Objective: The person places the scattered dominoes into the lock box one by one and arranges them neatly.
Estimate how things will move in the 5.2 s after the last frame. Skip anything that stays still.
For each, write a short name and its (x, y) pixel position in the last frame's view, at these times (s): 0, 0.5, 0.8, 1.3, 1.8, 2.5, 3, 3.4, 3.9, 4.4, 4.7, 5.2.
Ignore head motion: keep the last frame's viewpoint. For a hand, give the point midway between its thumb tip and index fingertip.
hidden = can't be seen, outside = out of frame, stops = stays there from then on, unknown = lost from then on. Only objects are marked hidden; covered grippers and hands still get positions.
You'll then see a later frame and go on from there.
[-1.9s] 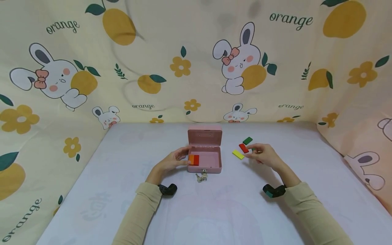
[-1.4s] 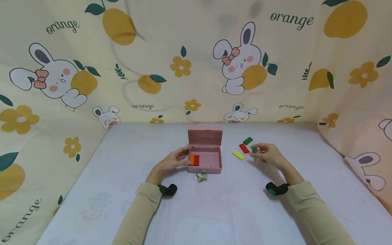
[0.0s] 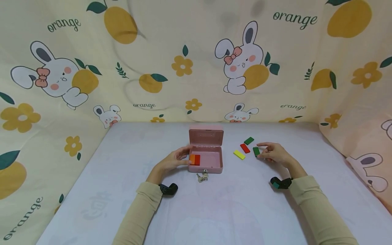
green domino: (257, 152) (257, 152) (257, 152) (257, 152) (257, 152) (257, 151) (256, 150) (254, 150) (252, 151) (249, 150) stops
right hand: (261, 151) (261, 151) (260, 152) (260, 152) (260, 151) (260, 151) (260, 150) (258, 151) (256, 151) (253, 151) stops

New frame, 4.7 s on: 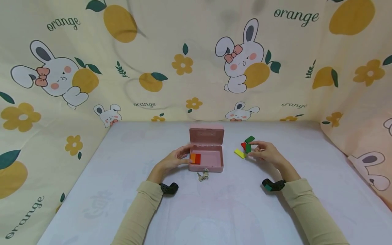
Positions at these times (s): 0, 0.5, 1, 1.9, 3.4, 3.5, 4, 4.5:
green domino: (248, 148) (247, 150) (243, 150) (238, 152) (229, 152) (228, 152) (224, 151) (221, 151)
right hand: (252, 149) (251, 150) (247, 150) (242, 152) (233, 153) (232, 153) (228, 152) (225, 151)

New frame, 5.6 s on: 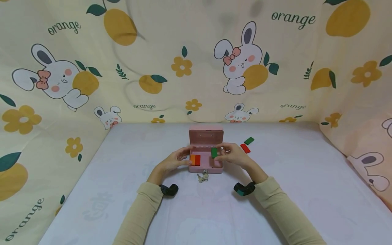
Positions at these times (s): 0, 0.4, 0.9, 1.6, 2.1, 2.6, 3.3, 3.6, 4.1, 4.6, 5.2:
green domino: (214, 153) (211, 153) (208, 153) (206, 154) (204, 155) (203, 156) (203, 158) stops
right hand: (218, 153) (215, 153) (212, 154) (210, 154) (207, 155) (207, 156) (206, 159) stops

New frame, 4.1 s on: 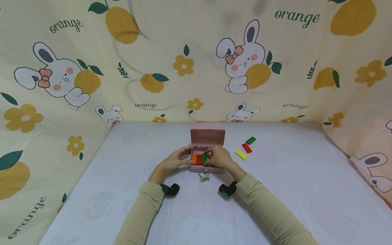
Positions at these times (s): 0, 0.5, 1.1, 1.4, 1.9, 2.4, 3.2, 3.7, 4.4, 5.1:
right hand: (207, 159) (207, 159) (207, 158) (209, 157) (214, 157) (218, 156) (227, 156) (232, 155) (238, 155) (242, 155)

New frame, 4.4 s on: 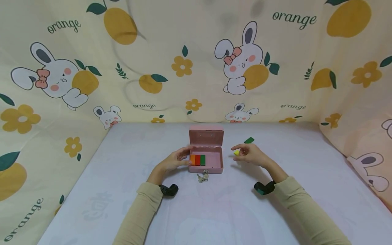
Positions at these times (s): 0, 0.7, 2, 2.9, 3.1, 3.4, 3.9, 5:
right hand: (236, 155) (240, 155) (245, 155) (243, 156) stops

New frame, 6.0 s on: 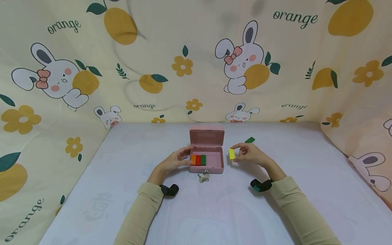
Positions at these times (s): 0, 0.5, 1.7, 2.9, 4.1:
yellow domino: (232, 154) (230, 153) (221, 154) (215, 157) (213, 159)
right hand: (236, 155) (234, 154) (225, 155) (220, 158) (216, 160)

